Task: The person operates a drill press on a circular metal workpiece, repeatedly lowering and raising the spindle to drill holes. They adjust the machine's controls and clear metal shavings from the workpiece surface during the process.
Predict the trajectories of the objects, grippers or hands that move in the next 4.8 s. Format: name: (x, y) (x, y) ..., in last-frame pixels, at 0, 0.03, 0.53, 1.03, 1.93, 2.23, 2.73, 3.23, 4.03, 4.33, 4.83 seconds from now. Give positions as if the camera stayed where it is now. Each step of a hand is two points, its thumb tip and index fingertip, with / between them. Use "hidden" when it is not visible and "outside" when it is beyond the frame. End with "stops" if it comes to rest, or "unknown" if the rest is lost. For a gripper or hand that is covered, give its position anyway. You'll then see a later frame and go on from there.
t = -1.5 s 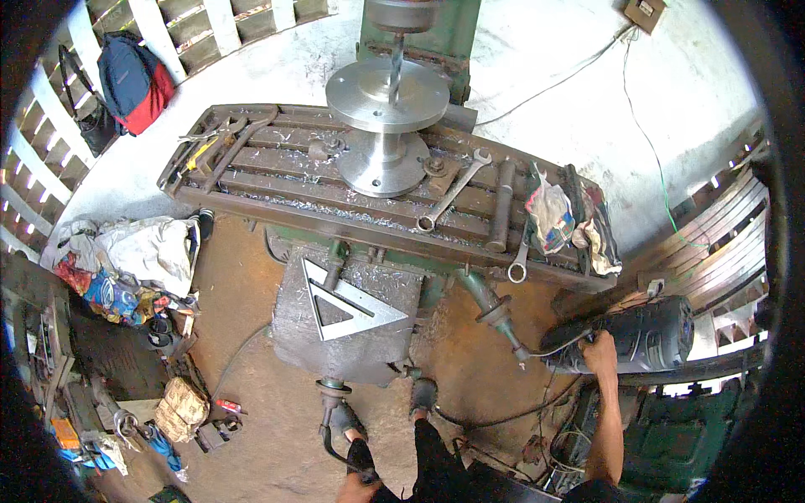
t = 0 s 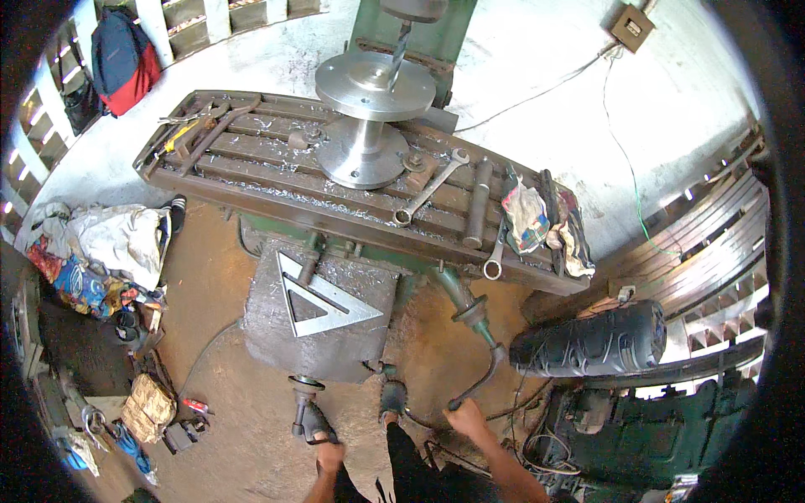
black bent crank handle: (316, 440) (322, 443) (268, 427) (286, 445) (270, 440) (304, 434) (279, 444) (329, 443) (269, 440) (273, 443) (245, 453)
curved steel crank handle: (482, 380) (481, 378) (530, 347) (478, 380) (481, 383) (525, 351) (488, 389) (541, 353) (474, 375) stops
left hand: (340, 445)/(330, 444) (354, 451)/(341, 451) (257, 425)/(253, 424) (268, 469)/(261, 470) (237, 439)/(235, 439) (318, 434)/(311, 435) (261, 460)/(255, 460) (364, 451)/(356, 450) (258, 449)/(236, 430) (269, 448)/(238, 425) (245, 470)/(232, 452)
right hand: (448, 410)/(454, 407) (447, 407)/(453, 404) (559, 344)/(571, 337) (443, 403)/(454, 403) (448, 408)/(459, 409) (541, 344)/(552, 343) (457, 423)/(467, 419) (562, 355)/(573, 348) (464, 436)/(472, 426) (455, 470)/(445, 468) (391, 449)/(384, 442)

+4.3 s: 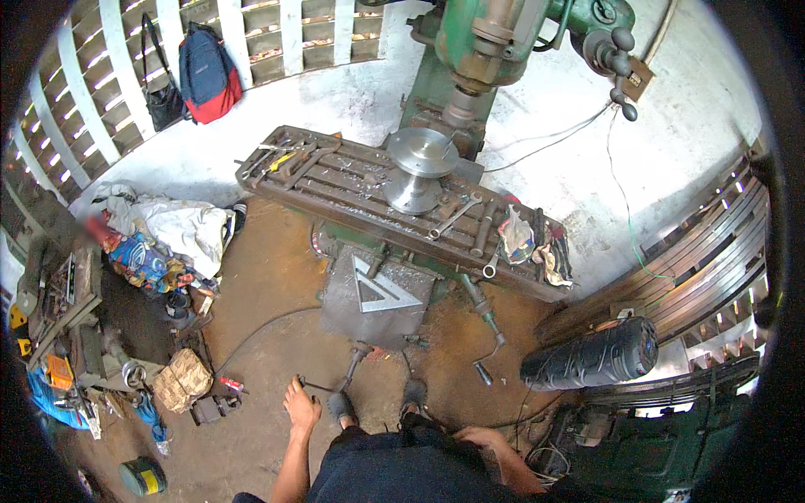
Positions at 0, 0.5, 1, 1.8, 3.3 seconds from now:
black bent crank handle: (323, 389) (301, 392) stops
left hand: (315, 400)/(294, 377) (290, 415)/(281, 400) (330, 502)/(335, 501) (384, 502)/(379, 500) outside
right hand: (459, 443)/(451, 442) (410, 416)/(404, 412) (381, 395)/(376, 385) (357, 412)/(354, 406) (383, 451)/(385, 449)

